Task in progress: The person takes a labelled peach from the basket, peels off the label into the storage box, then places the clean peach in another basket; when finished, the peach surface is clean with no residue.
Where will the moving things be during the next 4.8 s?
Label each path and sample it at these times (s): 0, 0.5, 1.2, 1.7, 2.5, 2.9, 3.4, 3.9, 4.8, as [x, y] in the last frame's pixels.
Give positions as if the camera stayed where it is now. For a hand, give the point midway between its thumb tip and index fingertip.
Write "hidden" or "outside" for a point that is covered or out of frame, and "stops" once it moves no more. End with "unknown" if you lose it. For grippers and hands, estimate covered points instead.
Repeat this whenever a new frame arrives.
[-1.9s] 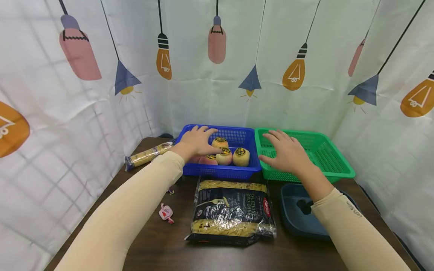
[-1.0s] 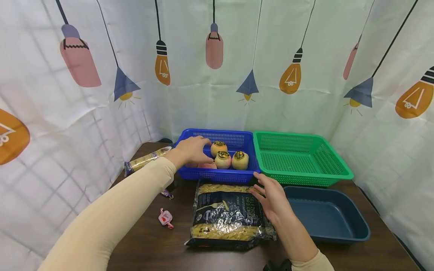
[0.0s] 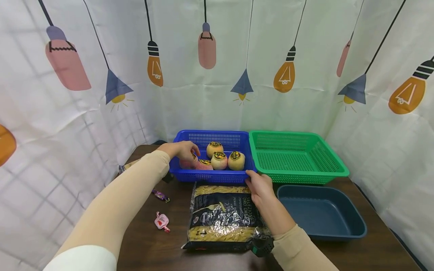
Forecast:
pink peach: [189, 161] [190, 161] [190, 151] [187, 142] [209, 169] [221, 183] [224, 190] [226, 195] [226, 197]
round black and gold label: [194, 156] [192, 157] [189, 148] [183, 141] [204, 170] [217, 184] [223, 191] [227, 196] [229, 199]
left hand: [190, 161] [189, 163] [185, 153] [184, 142] [208, 169] [217, 185] [222, 192] [223, 196] [223, 200]
right hand: [248, 172] [247, 172] [246, 172] [246, 172] [247, 172] [246, 173] [254, 178] [229, 191] [221, 201]

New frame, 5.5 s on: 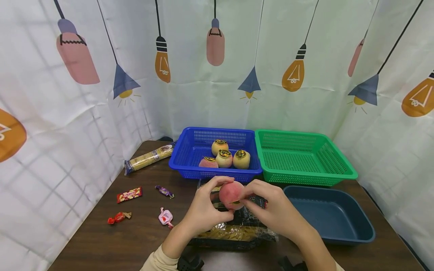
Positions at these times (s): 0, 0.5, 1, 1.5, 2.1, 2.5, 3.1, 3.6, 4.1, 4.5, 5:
pink peach: [232, 195] [232, 195] [232, 195] [232, 195] [232, 196] [232, 197] [234, 197] [245, 199] [265, 178] [274, 158] [284, 156]
round black and gold label: [237, 202] [257, 199] [285, 198] [295, 209] [301, 217] [303, 221] stops
left hand: [228, 199] [227, 198] [227, 198] [227, 198] [227, 198] [227, 198] [229, 199] [241, 201] [261, 177] [271, 157] [283, 156]
right hand: [234, 204] [258, 201] [282, 196] [289, 204] [295, 214] [300, 213] [338, 167] [343, 164] [345, 165] stops

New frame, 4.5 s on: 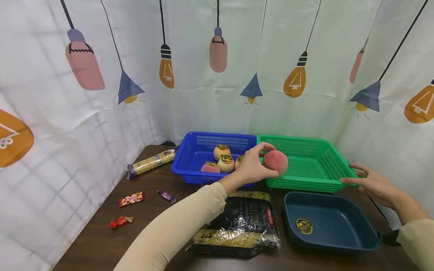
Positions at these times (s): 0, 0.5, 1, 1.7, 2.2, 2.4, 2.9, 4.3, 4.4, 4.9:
pink peach: [275, 163] [285, 160] [284, 164] [279, 168] stops
left hand: [272, 162] [284, 160] [285, 167] [284, 164] [268, 157] [257, 152] [230, 148] [210, 169] [210, 169] [205, 162]

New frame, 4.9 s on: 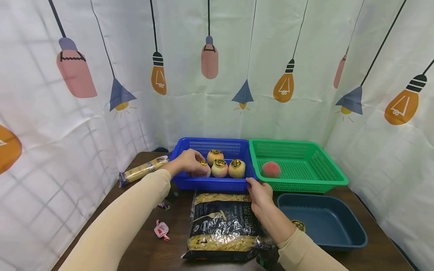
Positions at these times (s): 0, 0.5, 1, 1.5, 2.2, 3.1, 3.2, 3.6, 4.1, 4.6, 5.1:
pink and cream peach: [201, 169] [203, 155] [214, 167] [227, 191] [232, 203] [233, 208] stops
round black and gold label: [203, 163] [199, 149] [209, 165] [224, 191] [229, 203] [233, 209] [233, 209] [235, 211] [251, 207] [285, 208] [302, 221]
left hand: [199, 167] [200, 151] [212, 165] [228, 193] [233, 205] [231, 204] [232, 206] [233, 211] [232, 212] stops
right hand: [248, 180] [247, 180] [247, 180] [246, 180] [248, 182] [224, 209] [225, 211] [228, 213] [252, 210] [284, 209] [296, 221]

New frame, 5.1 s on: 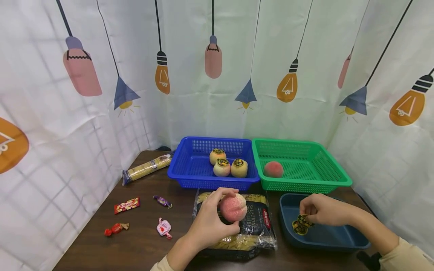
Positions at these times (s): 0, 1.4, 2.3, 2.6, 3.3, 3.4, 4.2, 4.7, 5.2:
pink and cream peach: [233, 208] [233, 207] [233, 207] [242, 212] [280, 181] [283, 175] [286, 170] [290, 172] [290, 172]
left hand: [232, 212] [232, 212] [232, 211] [242, 218] [279, 182] [284, 174] [286, 168] [271, 171] [240, 156]
right hand: [299, 221] [306, 190] [334, 170] stops

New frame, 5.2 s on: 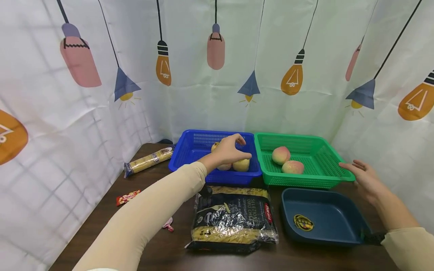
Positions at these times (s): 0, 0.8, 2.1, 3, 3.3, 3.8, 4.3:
left hand: [242, 151] [217, 138] [214, 141] [216, 147] [218, 150] [213, 139] [209, 136]

